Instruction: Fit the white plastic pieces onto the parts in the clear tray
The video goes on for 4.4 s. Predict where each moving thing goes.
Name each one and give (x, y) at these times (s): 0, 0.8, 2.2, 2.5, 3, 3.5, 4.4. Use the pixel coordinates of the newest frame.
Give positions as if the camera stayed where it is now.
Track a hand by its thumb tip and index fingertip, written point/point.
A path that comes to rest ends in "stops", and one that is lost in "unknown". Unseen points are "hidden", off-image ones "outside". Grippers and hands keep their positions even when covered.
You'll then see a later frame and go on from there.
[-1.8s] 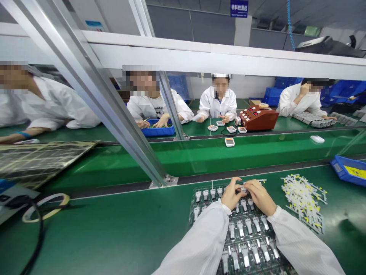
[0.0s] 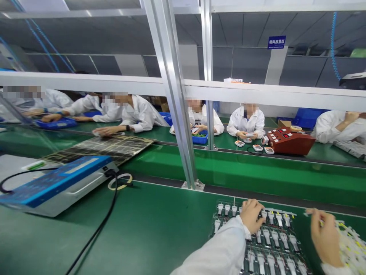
white plastic strip with yellow tip: hidden (281, 200) (276, 195) (286, 192) (283, 190) (266, 209) hidden
left hand: (265, 222)/(264, 209) (258, 221)/(256, 213) (255, 221)/(256, 213) (255, 221)/(257, 214) (255, 223)/(255, 215) (257, 225)/(257, 215) (258, 223)/(260, 215)

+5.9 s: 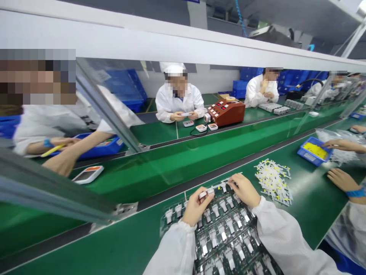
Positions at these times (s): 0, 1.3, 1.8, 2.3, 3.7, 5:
left hand: (213, 193)/(210, 196) (214, 194)/(208, 200) (215, 194)/(210, 197) (215, 193)/(210, 197) (212, 193)/(213, 191) (212, 194)/(215, 191)

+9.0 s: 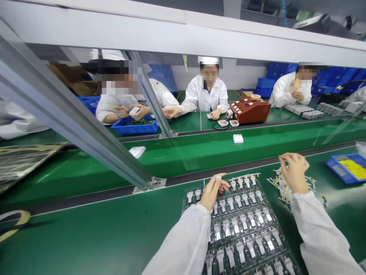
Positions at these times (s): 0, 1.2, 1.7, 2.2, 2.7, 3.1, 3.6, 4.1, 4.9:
small white plastic part: (218, 179) (238, 190) (238, 192) (240, 192) (239, 192) (239, 193) (239, 193) (238, 195) (223, 185)
white plastic strip with yellow tip: hidden (265, 178) (256, 177) (244, 188) (243, 189) (243, 189) (243, 189) (240, 191) hidden
left hand: (220, 177)/(225, 174) (240, 192)/(239, 202) (240, 193)/(238, 203) (240, 194)/(240, 206) (240, 194)/(241, 202) (240, 195)/(239, 205) (239, 193)/(240, 203) (240, 195)/(240, 192) (223, 181)/(222, 182)
right hand: (279, 160)/(277, 160) (267, 177)/(265, 178) (259, 178)/(256, 177) (247, 190)/(243, 189) (246, 190)/(242, 190) (246, 191)/(242, 192) stops

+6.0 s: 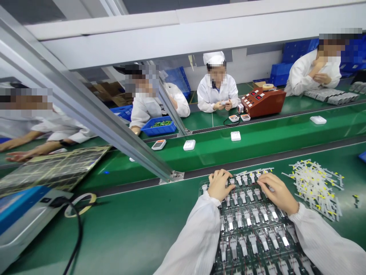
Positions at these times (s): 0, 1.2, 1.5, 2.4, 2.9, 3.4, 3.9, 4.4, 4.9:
small white plastic part: (232, 181) hidden hidden hidden hidden (239, 179) stops
left hand: (235, 185)/(233, 178) (242, 182)/(243, 175) (240, 182)/(239, 176) (242, 183)/(243, 174) (241, 182)/(243, 174) (239, 181)/(239, 173) (235, 188)/(233, 182) (234, 190)/(234, 183) (242, 186)/(233, 181)
right hand: (262, 184)/(258, 185) (249, 182)/(246, 175) (250, 181)/(248, 175) (256, 181)/(251, 176) (253, 184)/(248, 174) (263, 175)/(258, 169) (292, 172)/(286, 167) (289, 175)/(285, 177) (285, 172)/(280, 170)

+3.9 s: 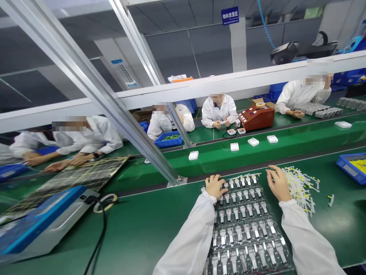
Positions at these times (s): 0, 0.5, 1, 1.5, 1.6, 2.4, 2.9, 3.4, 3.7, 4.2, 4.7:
small white plastic part: (225, 185) (224, 187) (226, 183) (230, 191) (230, 191) (228, 190) (228, 190) (227, 191) (226, 188) stops
white plastic strip with yellow tip: hidden hidden (262, 175) (231, 181) (231, 183) (229, 186) (229, 187) (228, 187) (228, 186) stops
left hand: (227, 190)/(225, 185) (226, 191)/(226, 186) (230, 185)/(224, 183) (232, 194)/(231, 190) (231, 194)/(230, 191) (230, 194)/(229, 190) (230, 194)/(229, 190) (229, 193)/(229, 190) (228, 191)/(227, 188) (227, 191)/(226, 184) (226, 191)/(226, 183)
right hand: (269, 175)/(266, 171) (272, 179)/(269, 181) (265, 175)/(262, 174) (233, 183)/(232, 183) (232, 185)/(231, 184) (230, 187)/(229, 186) (230, 188)/(229, 188) (230, 189)/(227, 189) (230, 190)/(229, 182) (233, 185)/(231, 183) (232, 187)/(230, 184)

